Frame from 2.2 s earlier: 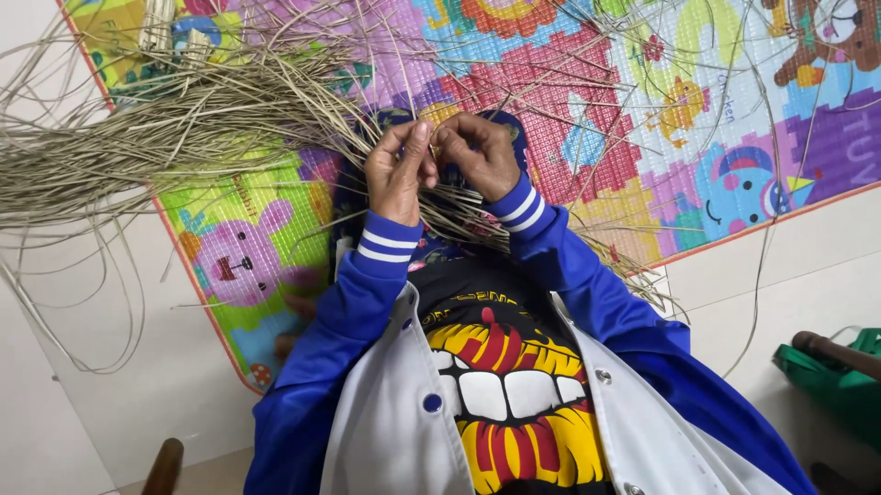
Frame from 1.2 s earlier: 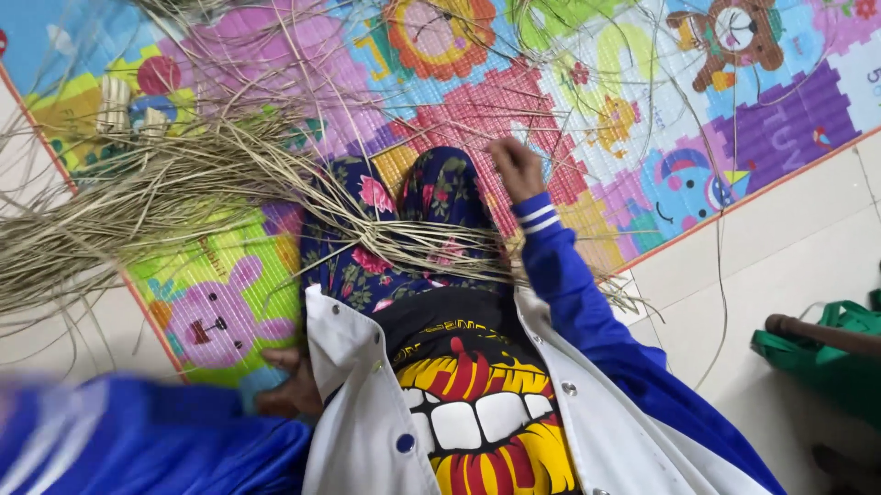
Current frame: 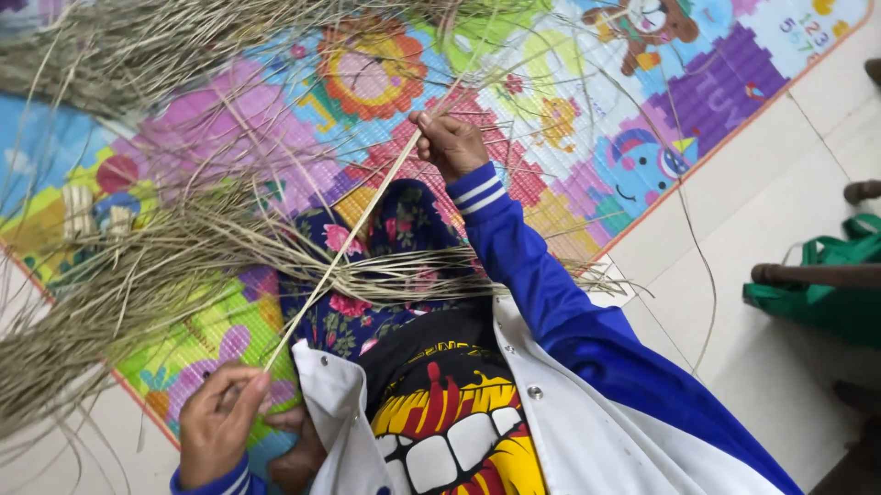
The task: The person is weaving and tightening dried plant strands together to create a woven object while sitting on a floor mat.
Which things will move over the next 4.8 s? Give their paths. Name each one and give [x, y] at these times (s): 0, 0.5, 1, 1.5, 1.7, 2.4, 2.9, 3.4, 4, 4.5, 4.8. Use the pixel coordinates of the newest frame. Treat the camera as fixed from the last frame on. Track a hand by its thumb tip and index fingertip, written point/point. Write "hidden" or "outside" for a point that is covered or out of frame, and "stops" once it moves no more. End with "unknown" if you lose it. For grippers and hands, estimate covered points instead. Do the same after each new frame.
woven straw piece with radiating strands: [328, 275] [328, 275] [328, 275] [328, 275] [328, 275] [328, 275] [328, 275] [328, 275] [328, 275] [307, 298] [307, 286]
long dried plant strand: [344, 250] [355, 252] [322, 267] [312, 289] [311, 296] [342, 274] [323, 291] [357, 259] [303, 296] [286, 304] [282, 290]
left hand: [268, 386]/[268, 383] [221, 414]/[231, 406] [140, 436]/[143, 438] [141, 456]/[131, 445] [161, 470]/[127, 463] [177, 437]/[185, 434] [103, 469]/outside [162, 420]/[153, 425] [318, 306]/[320, 293] [238, 327]/[234, 316] [63, 435]/[65, 411]
right hand: [426, 120]/[419, 129] [481, 97]/[474, 96] [489, 110]/[481, 109] [482, 117]/[475, 116] [482, 120]/[477, 120] [502, 118]/[496, 118] [501, 121]/[495, 121] [554, 93]/[551, 92] [314, 308]/[302, 295] [322, 302]/[322, 302] [340, 259]/[342, 260]

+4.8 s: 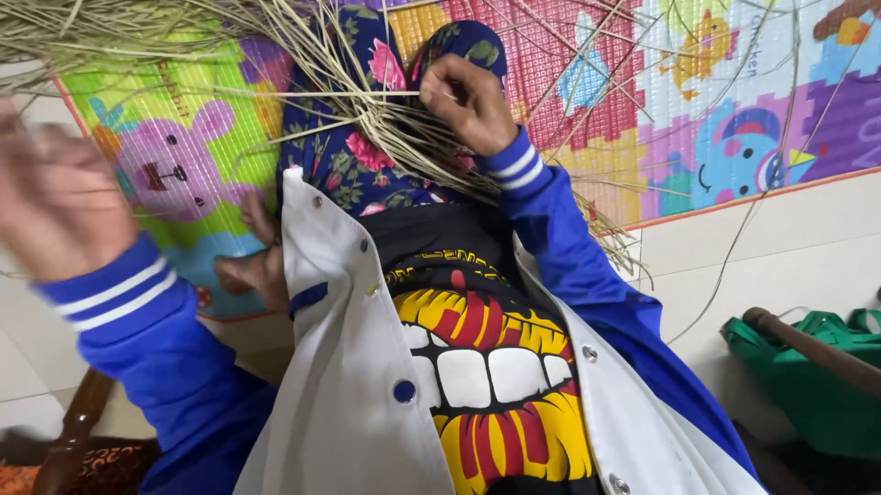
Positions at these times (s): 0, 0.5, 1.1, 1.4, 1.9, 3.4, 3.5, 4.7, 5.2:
woven straw piece with radiating strands: [369, 104] [388, 113] [362, 121] [361, 113] [358, 112] [375, 122] stops
long dried plant strand: [337, 94] [350, 104] [315, 113] [315, 105] [255, 105] [278, 135] [277, 135] [269, 152] [310, 133]
left hand: outside [374, 119]/[368, 119] [342, 121]/[325, 113] [349, 112]/[343, 119] [344, 109]/[340, 116] [366, 124]/[356, 121] [365, 122]/[357, 118] [354, 114]/[349, 131] [326, 103]/[280, 71]
right hand: [424, 92]/[426, 95] [428, 124]/[429, 122] [384, 153]/[387, 154] [380, 154]/[384, 154] [388, 140]/[388, 136] [389, 106]/[394, 110] [389, 105]/[392, 109] [392, 136]/[397, 136] [406, 103]/[406, 103]

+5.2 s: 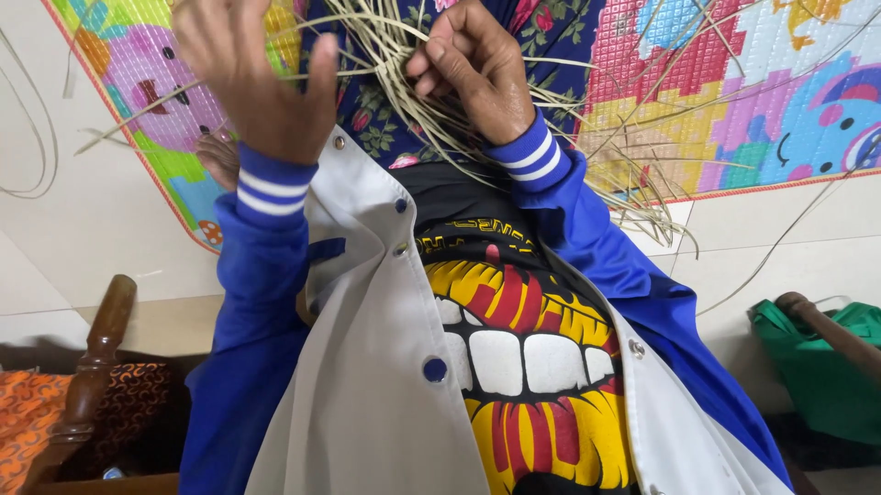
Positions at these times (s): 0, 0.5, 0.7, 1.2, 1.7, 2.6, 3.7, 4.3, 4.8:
woven straw piece with radiating strands: [391, 62] [397, 63] [397, 62] [397, 64] [392, 69] [393, 65] [400, 78] stops
left hand: [331, 37]/outside [389, 71]/[377, 68] [389, 70]/[380, 75] [393, 72]/[384, 80] [370, 60]/[373, 83] [389, 78]/[383, 83] [380, 66]/[381, 71] [380, 67]/[374, 86] [368, 66]/[386, 78]
right hand: [432, 45]/[432, 45] outside [414, 75]/[421, 48] [413, 57]/[417, 56] [410, 61]/[416, 63] [410, 67]/[413, 64] [398, 132]/[420, 102] [419, 90]/[427, 88] [406, 35]/[417, 56]

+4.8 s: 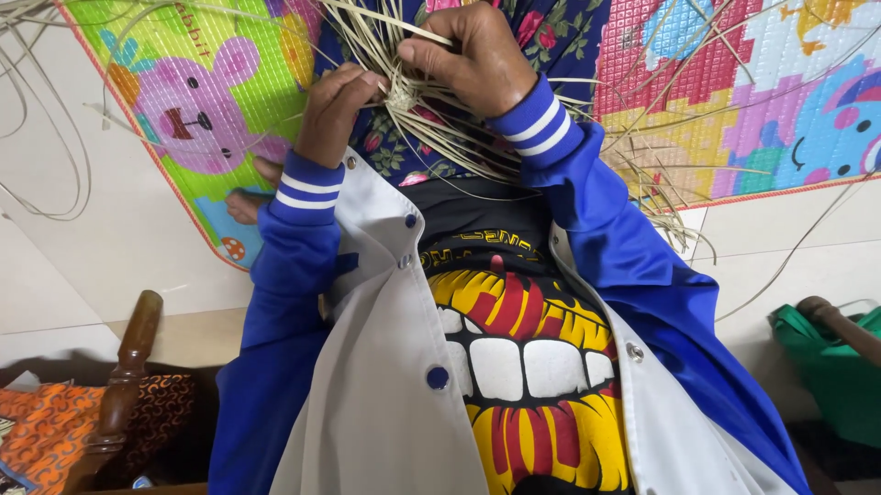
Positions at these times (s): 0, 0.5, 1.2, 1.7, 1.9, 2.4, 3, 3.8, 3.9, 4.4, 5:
left hand: [367, 80]/[387, 91] [388, 104]/[373, 113] [385, 101]/[376, 108] [380, 108]/[384, 97] [380, 100]/[380, 91] [387, 94]/[376, 92] [376, 95]/[374, 91] [387, 98]/[383, 90] [386, 92]/[382, 88] [375, 92]/[373, 91] [370, 111]/[371, 101]
right hand: [400, 49]/[412, 69] [402, 53]/[422, 74] [411, 56]/[418, 71] [418, 50]/[420, 59] [427, 52]/[431, 59] [426, 57]/[423, 63] [430, 56]/[427, 49] [442, 46]/[441, 46] [443, 44]/[441, 43] [441, 67]/[437, 63] [438, 166]/[431, 153]

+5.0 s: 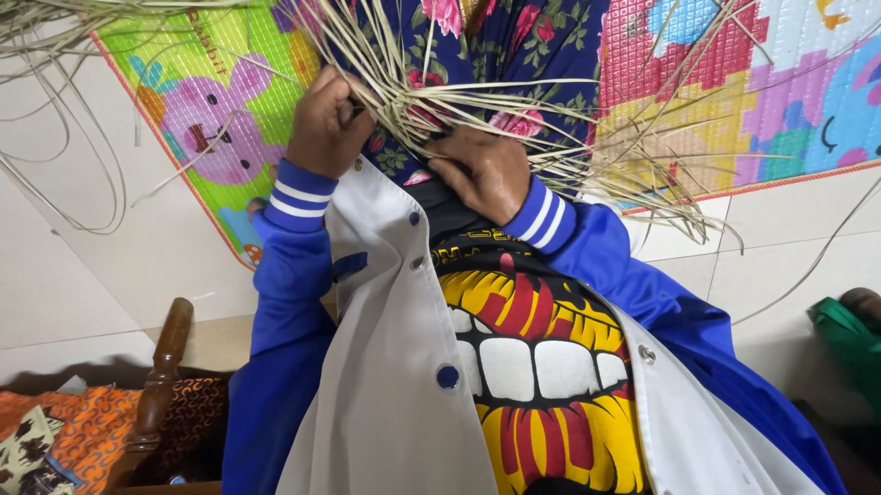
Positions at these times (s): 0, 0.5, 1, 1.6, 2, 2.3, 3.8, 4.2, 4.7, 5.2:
woven straw piece with radiating strands: [394, 103] [407, 94] [407, 91] [410, 94] stops
left hand: [372, 113]/[372, 104] [394, 94]/[387, 97] [394, 93]/[395, 105] [404, 91]/[401, 100] [403, 94]/[401, 102] [403, 91]/[401, 104] [399, 85]/[401, 105] [401, 87]/[400, 107] [404, 87]/[397, 110] [404, 89]/[406, 100]
right hand: [438, 163]/[430, 151] [441, 144]/[439, 131] [426, 88]/[424, 77] [423, 81]/[427, 77] stops

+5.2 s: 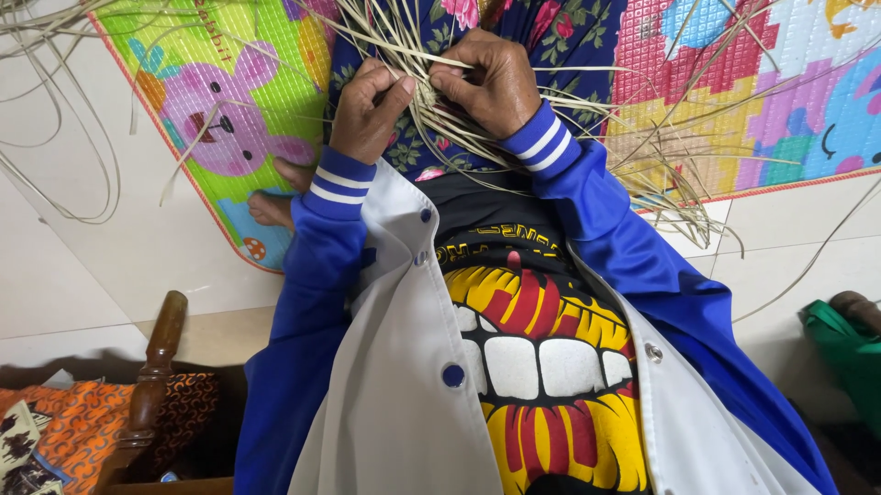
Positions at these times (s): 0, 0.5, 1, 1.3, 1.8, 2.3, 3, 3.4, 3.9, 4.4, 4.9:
woven straw piece with radiating strands: [423, 89] [412, 95] [410, 92] [407, 93] [408, 93] [408, 92] [410, 91] [412, 93] [408, 96] [415, 94] [406, 102]
left hand: [411, 85]/[412, 96] [394, 95]/[398, 106] [389, 93]/[395, 93] [383, 92]/[391, 94] [384, 90]/[395, 92] [385, 90]/[397, 94] [369, 84]/[394, 92] [388, 94]/[398, 100] [383, 88]/[393, 106] [372, 98]/[372, 93] [386, 105]/[380, 102]
right hand: [435, 76]/[439, 72] [478, 71]/[485, 69] [429, 147]/[438, 112] [411, 170]/[419, 144] [416, 169]/[410, 152] [420, 166]/[416, 151] [445, 138]/[441, 134] [440, 164]/[442, 160] [451, 161]/[456, 147] [467, 94]/[465, 96] [416, 92]/[415, 88]

